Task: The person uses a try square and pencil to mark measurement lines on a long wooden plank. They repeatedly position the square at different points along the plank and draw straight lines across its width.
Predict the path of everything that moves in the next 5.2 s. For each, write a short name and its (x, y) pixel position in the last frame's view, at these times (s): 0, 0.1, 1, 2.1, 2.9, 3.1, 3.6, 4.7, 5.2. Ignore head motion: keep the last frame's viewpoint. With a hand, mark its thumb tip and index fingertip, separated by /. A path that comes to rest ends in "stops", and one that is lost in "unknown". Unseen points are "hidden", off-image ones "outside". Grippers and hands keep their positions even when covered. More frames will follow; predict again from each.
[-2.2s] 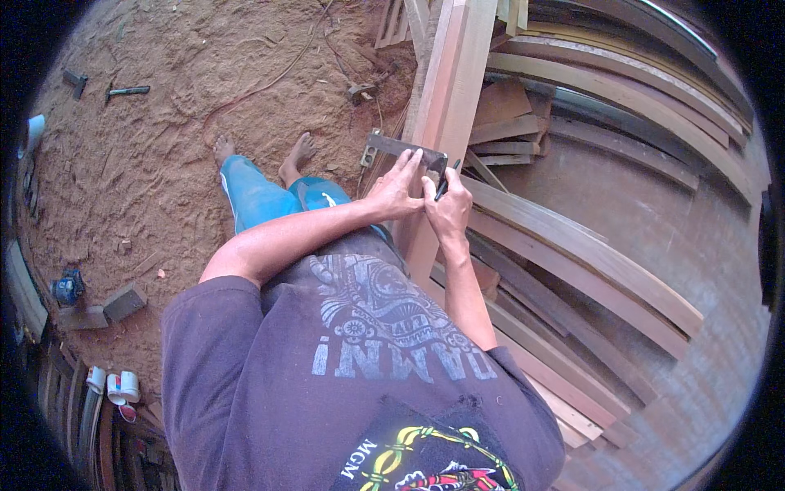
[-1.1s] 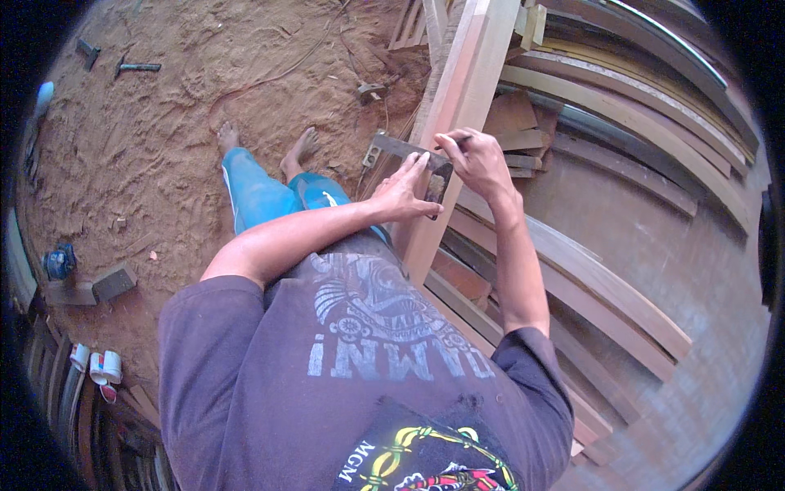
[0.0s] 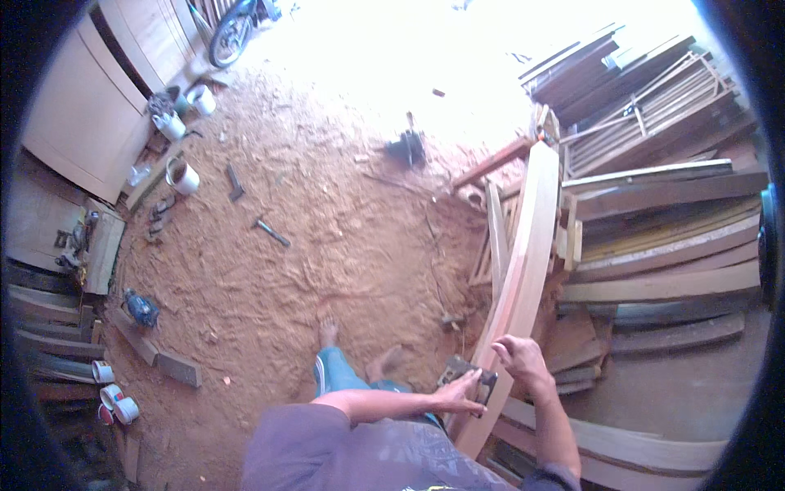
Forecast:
metal try square: (478, 376) (477, 374) (471, 371) (463, 357) (479, 376) stops
black pencil: (518, 362) (519, 362) (486, 386) (481, 377) (498, 399) stops
left hand: (483, 410)/(477, 367) (484, 409)/(476, 366) (443, 378)/(436, 349) (339, 327)/(332, 319) (468, 422)/(465, 375) (467, 425)/(470, 376) (474, 412)/(476, 371) stops
right hand: (497, 345)/(499, 343) (511, 351)/(513, 346) (473, 387)/(484, 386) (469, 375)/(478, 375) (483, 394)/(491, 393) stops

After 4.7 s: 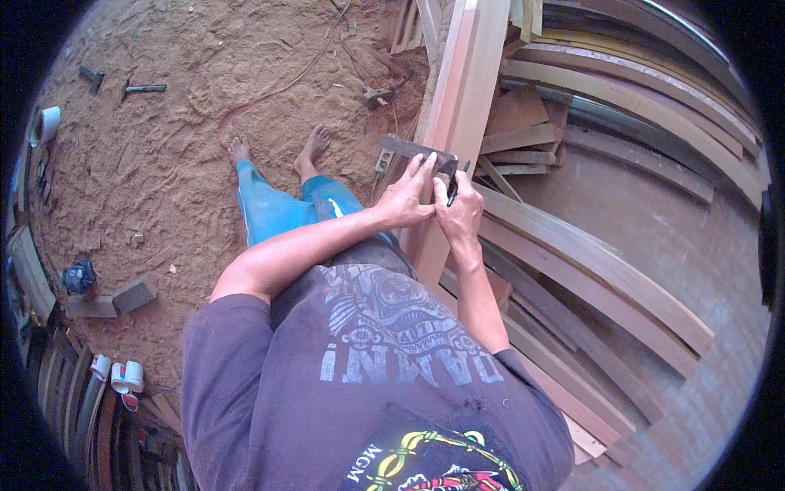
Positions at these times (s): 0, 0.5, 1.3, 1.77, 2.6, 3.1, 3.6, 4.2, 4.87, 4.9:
metal try square: (432, 157) (432, 157) (432, 155) (433, 156) (427, 153) (430, 154) (435, 160) (426, 140) outside outside
black pencil: (459, 183) (458, 183) (459, 183) (458, 183) (439, 121) (423, 113) (480, 141) (449, 176) outside outside
left hand: (437, 208)/(428, 154) (435, 205)/(428, 154) (436, 204)/(428, 152) (435, 205)/(430, 152) (450, 210)/(431, 154) (449, 211)/(432, 151) (447, 214)/(430, 154) (366, 150)/(357, 110) outside outside
right hand: (437, 180)/(449, 180) (437, 178)/(450, 178) (437, 177)/(450, 178) (438, 178)/(450, 178) (419, 126)/(441, 130) (415, 124)/(438, 124) (461, 126)/(463, 117) (430, 166)/(438, 167) outside outside

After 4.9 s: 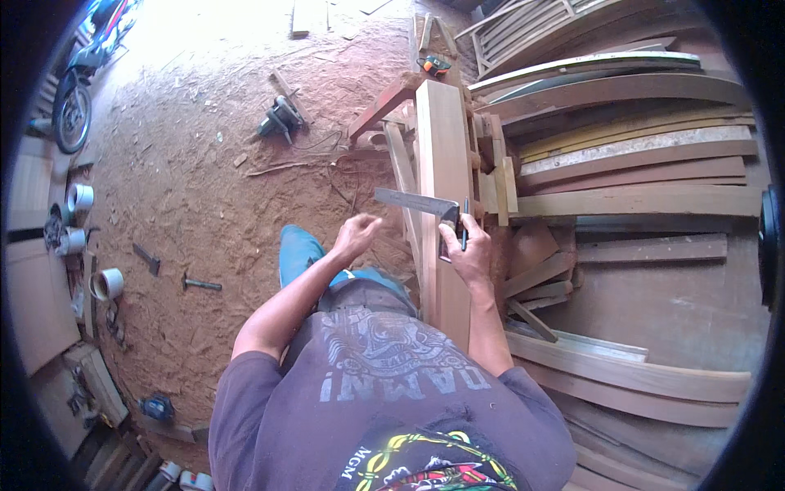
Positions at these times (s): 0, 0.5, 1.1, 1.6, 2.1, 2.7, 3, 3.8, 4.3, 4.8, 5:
metal try square: (433, 206) (439, 178) (439, 153) (437, 151) (428, 144) stops
black pencil: (465, 225) (468, 200) (472, 168) (467, 164) (452, 150) (452, 151) (452, 151) (470, 123) (417, 121) (409, 111) (416, 121)
left hand: (379, 221)/(375, 220) (427, 127)/(416, 139) (398, 122)/(391, 133) (388, 128)/(390, 133) (442, 183)/(423, 149) (443, 181)/(426, 146) (445, 181)/(425, 146) (452, 174)/(425, 144) (458, 174)/(431, 145) stops
right hand: (444, 227)/(453, 220) (447, 198)/(456, 195) (451, 169)/(459, 164) (447, 167)/(455, 162) (435, 155)/(443, 151) (435, 151)/(445, 149) (435, 152)/(445, 150) (456, 120)/(456, 110) (409, 127)/(426, 128) (405, 117)/(421, 115) (411, 126)/(424, 126)

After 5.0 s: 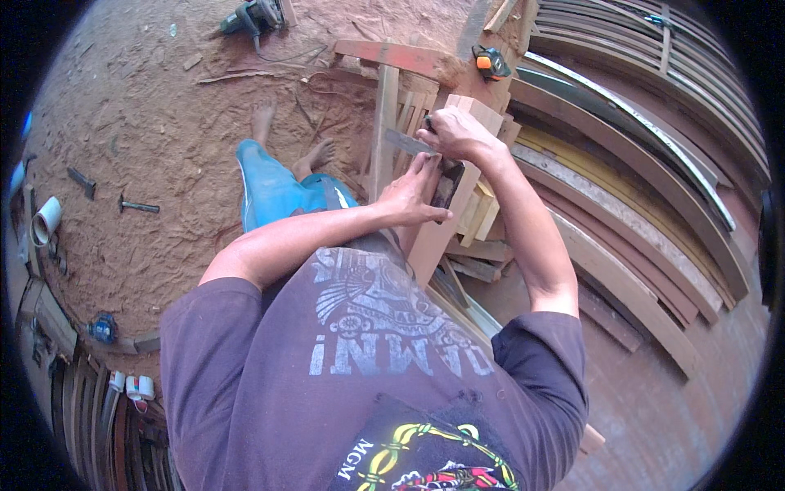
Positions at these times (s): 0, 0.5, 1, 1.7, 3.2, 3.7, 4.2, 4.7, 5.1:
metal try square: (429, 150) (435, 158) (434, 154) (434, 153) (438, 154) (443, 138) (447, 126) stops
black pencil: (429, 124) (467, 192) (455, 185) (460, 194) (500, 145) (464, 170) (468, 160) stops
left hand: (446, 218)/(433, 151) (438, 216)/(428, 151) (431, 207)/(429, 148) (437, 210)/(428, 147) (447, 217)/(434, 151) (441, 190)/(437, 130) (446, 180)/(442, 119) stops
right hand: (420, 132)/(435, 131) (446, 177)/(457, 173) (435, 180)/(448, 180) (443, 177)/(458, 164) (480, 131)/(483, 121) (444, 166)/(456, 166) (449, 153)/(462, 154) stops

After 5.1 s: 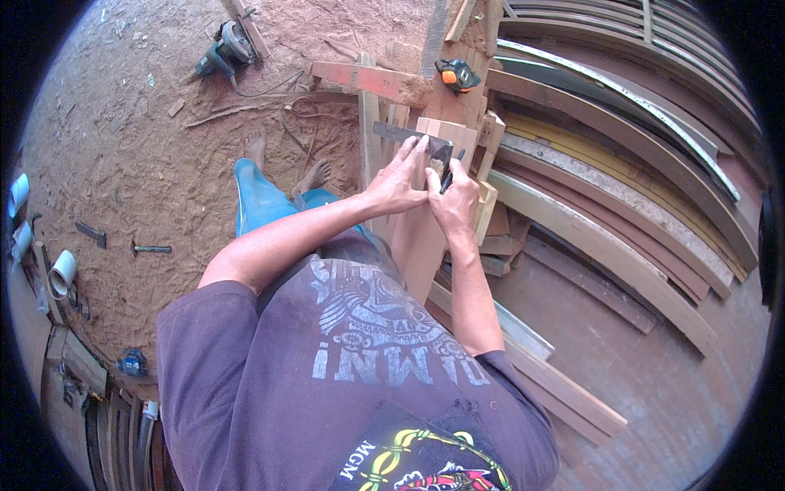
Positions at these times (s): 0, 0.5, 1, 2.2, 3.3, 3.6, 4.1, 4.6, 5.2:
metal try square: (427, 142) (430, 139) hidden (434, 133) (435, 134) (434, 133) (433, 131) (441, 134) (316, 123)
black pencil: (451, 173) (483, 127) (424, 106) (459, 166) (470, 171) (467, 105) (433, 96) (482, 103) (451, 219)
right hand: (430, 170)/(443, 169) (464, 121)/(461, 116) (414, 119)/(435, 115) (440, 161)/(450, 158) (454, 156)/(463, 142) (447, 106)/(453, 107) (427, 107)/(449, 104) (465, 104)/(474, 111) (463, 210)/(447, 208)

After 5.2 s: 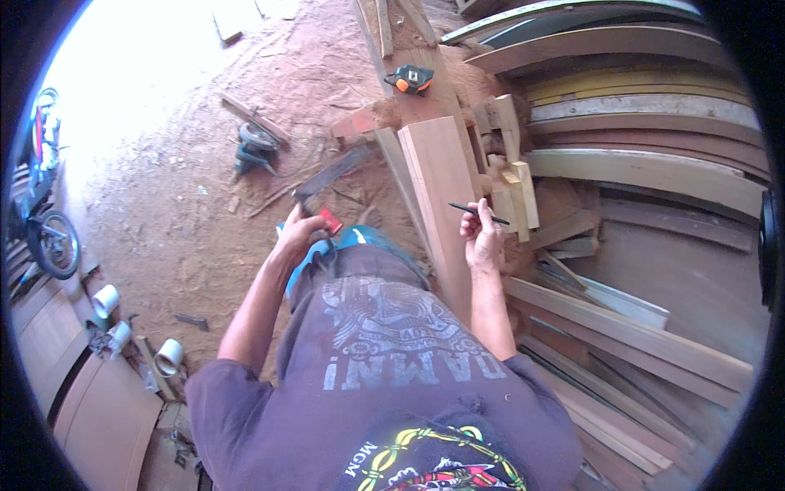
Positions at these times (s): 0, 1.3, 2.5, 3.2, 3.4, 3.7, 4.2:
metal try square: (321, 180) (432, 146) (430, 147) (427, 149) (452, 138) (433, 163) (431, 156)
black pencil: (478, 214) (483, 221) (472, 148) (450, 132) (411, 147) (477, 187) (472, 199)
left hand: (326, 220)/(322, 200) (421, 161)/(417, 164) (417, 164)/(412, 169) (415, 167)/(411, 167) (412, 165)/(410, 167) (421, 180)/(420, 183) (418, 172)/(415, 174)
right hand: (486, 200)/(471, 205) (488, 208)/(477, 213) (460, 141)/(455, 145) (441, 126)/(448, 127) (396, 142)/(401, 142) (477, 173)/(469, 181) (474, 188)/(467, 195)

